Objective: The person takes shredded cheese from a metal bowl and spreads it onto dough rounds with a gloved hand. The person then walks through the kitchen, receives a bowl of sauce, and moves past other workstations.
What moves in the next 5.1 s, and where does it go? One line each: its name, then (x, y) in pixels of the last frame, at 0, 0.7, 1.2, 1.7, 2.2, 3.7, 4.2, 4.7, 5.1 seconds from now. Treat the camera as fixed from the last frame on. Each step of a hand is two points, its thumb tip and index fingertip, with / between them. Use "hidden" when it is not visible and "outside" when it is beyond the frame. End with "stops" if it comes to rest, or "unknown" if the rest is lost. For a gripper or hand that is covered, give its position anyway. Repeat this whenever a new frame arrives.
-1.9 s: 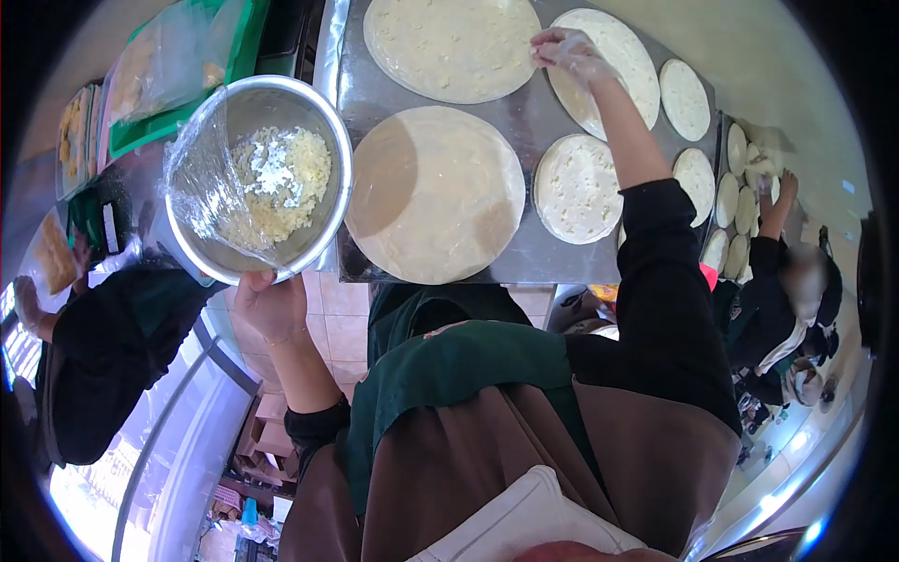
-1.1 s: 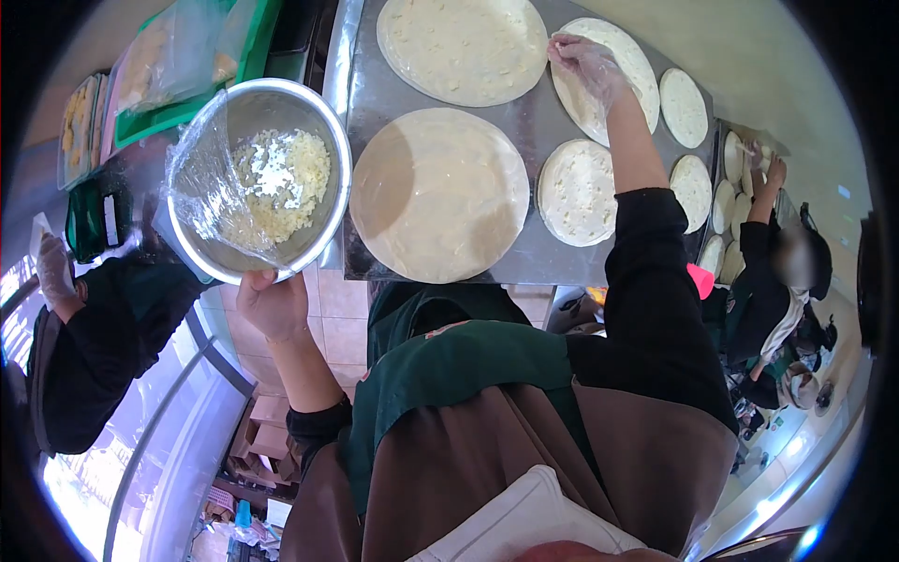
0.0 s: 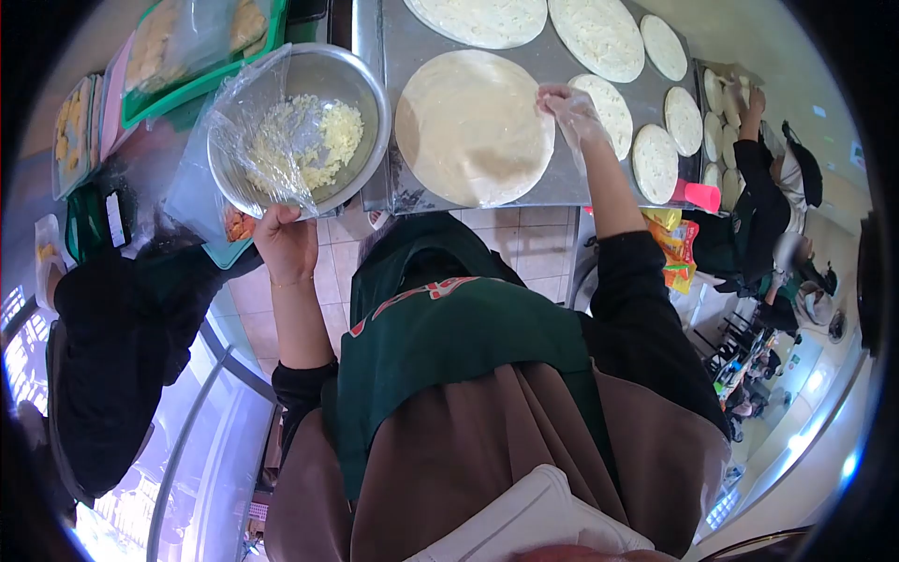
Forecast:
metal bowl of shredded cheese with plastic wrap: (299, 132) (297, 145) (305, 146) (377, 137) (393, 131) (276, 183) (276, 189) stops
left hand: (292, 213)/(277, 171) (288, 226)/(287, 205) (300, 217)/(285, 178) (354, 198)/(318, 143) (377, 189)/(336, 133) (279, 252)/(258, 219) (279, 257)/(257, 223) (279, 259)/(258, 226) (280, 258)/(265, 227)
right hand: (545, 96)/(542, 93) (489, 57)/(488, 51) (461, 46)/(460, 40) (397, 154)/(381, 138) (424, 137)/(417, 124) (427, 88)/(430, 82) (423, 96)/(421, 91) (433, 103)/(433, 96) (444, 94)/(439, 89)

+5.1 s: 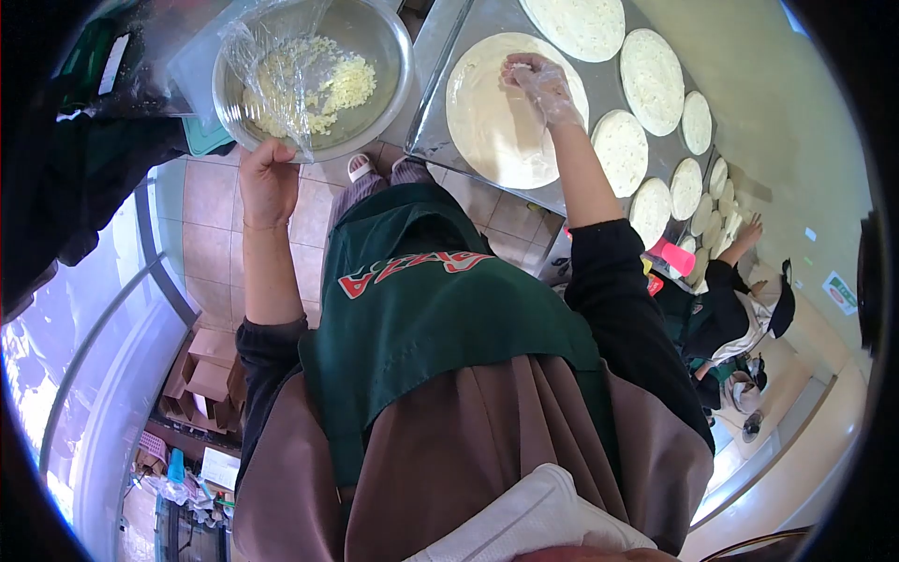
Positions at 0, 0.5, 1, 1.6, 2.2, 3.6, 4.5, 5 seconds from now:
metal bowl of shredded cheese with plastic wrap: (313, 77) (312, 80) (313, 82) (326, 90) (340, 101) (382, 133) (391, 45) (441, 30)
left hand: (282, 148)/(279, 109) (280, 151)/(279, 120) (283, 149)/(282, 113) (296, 159)/(289, 118) (309, 166)/(308, 131) (344, 207)/(341, 170) (315, 99)/(335, 70) (364, 59)/(374, 53)
right hand: (515, 66)/(511, 61) (493, 90)/(494, 87) (479, 110)/(482, 107) (492, 141)/(488, 137) (505, 161)/(500, 154) (529, 182)/(529, 173) (536, 166)/(538, 164) (549, 181)/(548, 176)

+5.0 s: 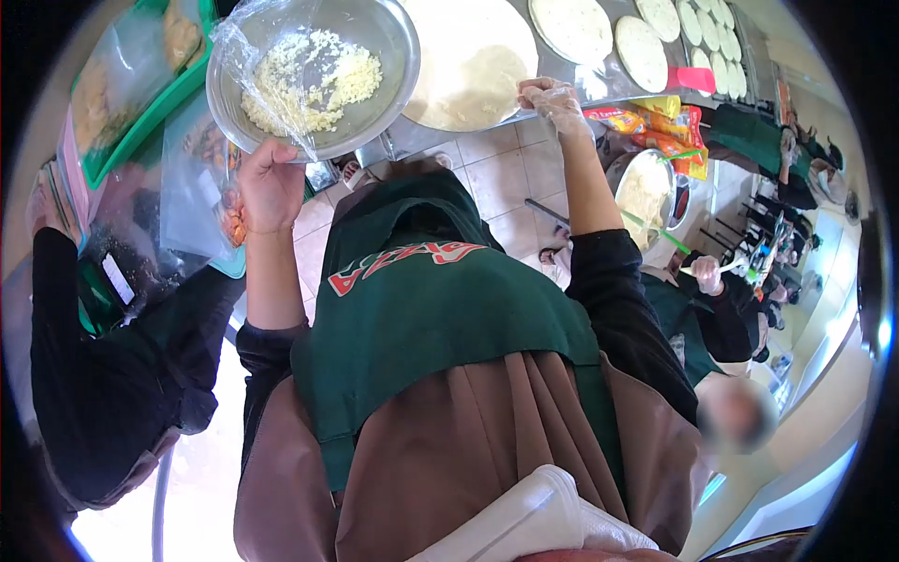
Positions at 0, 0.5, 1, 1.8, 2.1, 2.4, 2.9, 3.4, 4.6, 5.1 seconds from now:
metal bowl of shredded cheese with plastic wrap: (313, 72) (351, 33) (384, 21) (427, 38) (428, 46) (421, 46) (411, 38) (309, 44) (256, 74) (256, 78)
handful of shredded cheese: hidden hidden hidden hidden hidden (440, 54) (470, 44) (507, 10) hidden hidden
left hand: (283, 146)/(284, 136) (312, 96)/(313, 87) (347, 79)/(351, 55) (399, 98)/(360, 32) (398, 95)/(356, 32) (395, 97)/(354, 38) (386, 92)/(356, 40) (292, 110)/(279, 78) (244, 149)/(244, 156) (243, 155)/(245, 156)
right hand: (525, 92)/(522, 87) (536, 79)/(534, 71) (541, 55)/(537, 43) (437, 75)/(437, 69) (427, 71)/(430, 62) (444, 54)/(441, 42) (477, 41)/(472, 32) (513, 1)/outside outside outside

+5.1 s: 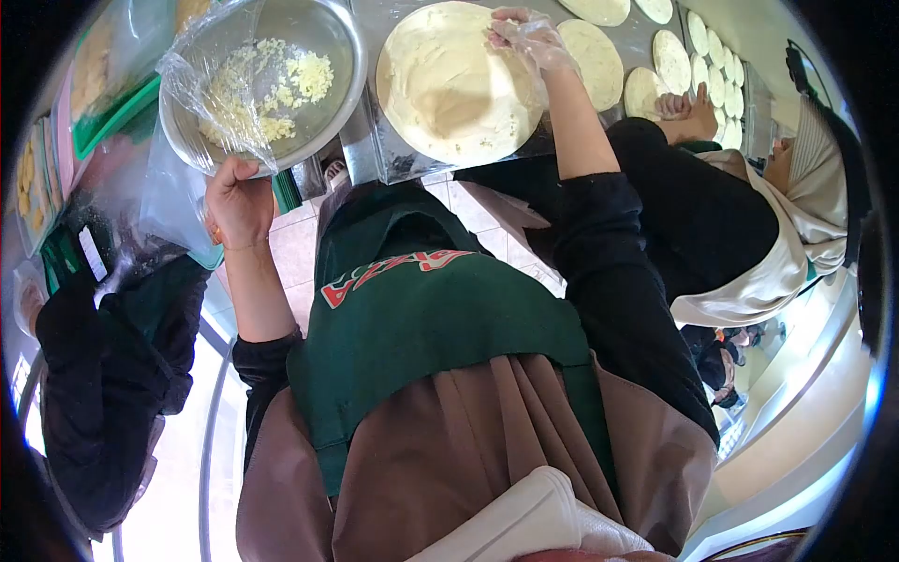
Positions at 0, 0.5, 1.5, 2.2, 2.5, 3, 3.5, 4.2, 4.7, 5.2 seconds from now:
metal bowl of shredded cheese with plastic wrap: (263, 84) (261, 88) (270, 87) (269, 90) (270, 90) (271, 90) (267, 96) (262, 97) (257, 100) (251, 106)
left hand: (238, 164)/(240, 165) (240, 165)/(241, 167) (245, 165)/(247, 139) (246, 170)/(248, 161) (247, 164)/(248, 155) (245, 167)/(248, 158) (241, 175)/(243, 166) (239, 176)/(241, 146) (237, 176)/(238, 143) (231, 179)/(232, 167)
right hand: (495, 22)/(494, 19) (517, 16)/(512, 13) (541, 62)/(542, 57) (550, 74)/(546, 68) (553, 86)/(553, 81) (550, 86)/(549, 79) (542, 80)/(540, 77) (540, 77)/(542, 73) (530, 83)/(528, 77) (514, 59)/(512, 53)

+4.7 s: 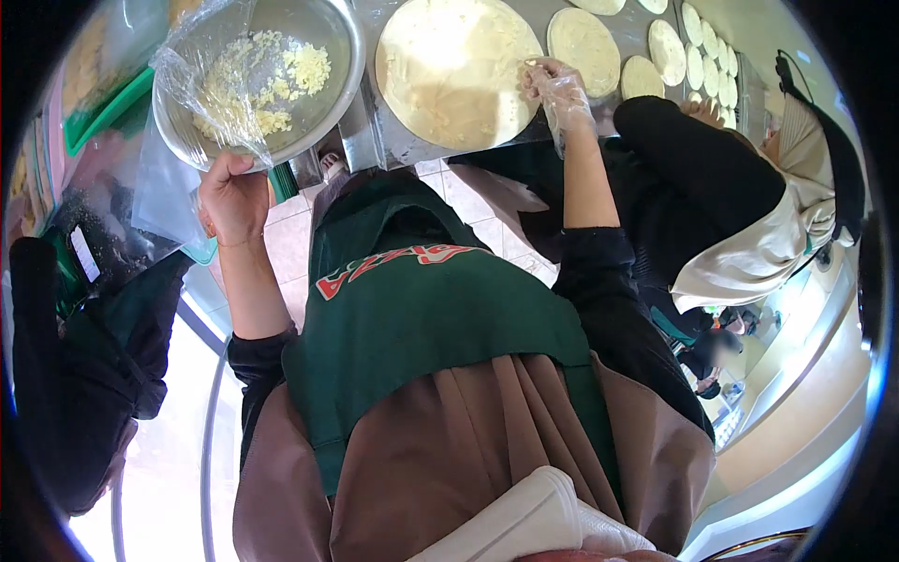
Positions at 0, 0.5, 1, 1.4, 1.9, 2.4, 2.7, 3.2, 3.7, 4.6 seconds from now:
metal bowl of shredded cheese with plastic wrap: (258, 80) (253, 85) (242, 96) (239, 104) (238, 106) (243, 101) (250, 94) (263, 81) (270, 71) (275, 70)
left hand: (236, 158)/(237, 125) (230, 160)/(232, 147) (223, 175)/(226, 156) (222, 183)/(224, 171) (222, 185)/(223, 168) (225, 182)/(228, 156) (229, 171)/(231, 145) (238, 156)/(241, 126) stops
right hand: (529, 68)/(527, 63) (514, 44)/(511, 39) (495, 47)/(494, 38) (462, 56)/(458, 53) (454, 84)/(456, 76) (474, 87)/(472, 78) (488, 71)/(487, 64) (485, 100)/(482, 91) (489, 104)/(487, 97) (522, 102)/(516, 93)

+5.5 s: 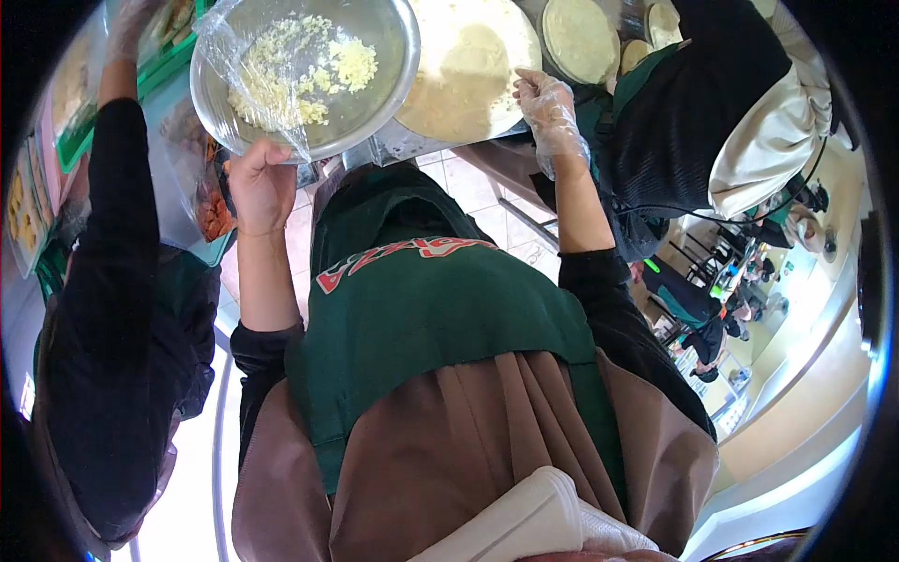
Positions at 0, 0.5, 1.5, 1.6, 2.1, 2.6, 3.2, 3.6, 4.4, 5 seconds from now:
metal bowl of shredded cheese with plastic wrap: (305, 72) (306, 73) (304, 73) (304, 73) (303, 73) (327, 99) (406, 137) (407, 118) (397, 128) (409, 135)
left hand: (272, 149)/(271, 107) (275, 153)/(277, 126) (278, 156)/(273, 124) (278, 154)/(273, 127) (274, 156)/(272, 152) (306, 180)/(292, 140) (387, 209)/(385, 184) (384, 191)/(381, 167) (371, 197)/(374, 195) (380, 196)/(381, 204)
right hand: (520, 83)/(517, 75) (504, 83)/(500, 72) (499, 65)/(500, 61) (499, 60)/(500, 57) (501, 50)/(497, 44) (516, 72)/(516, 66) (553, 82)/(552, 76) (552, 87)/(552, 78) (546, 79)/(543, 70) (549, 83)/(546, 69)

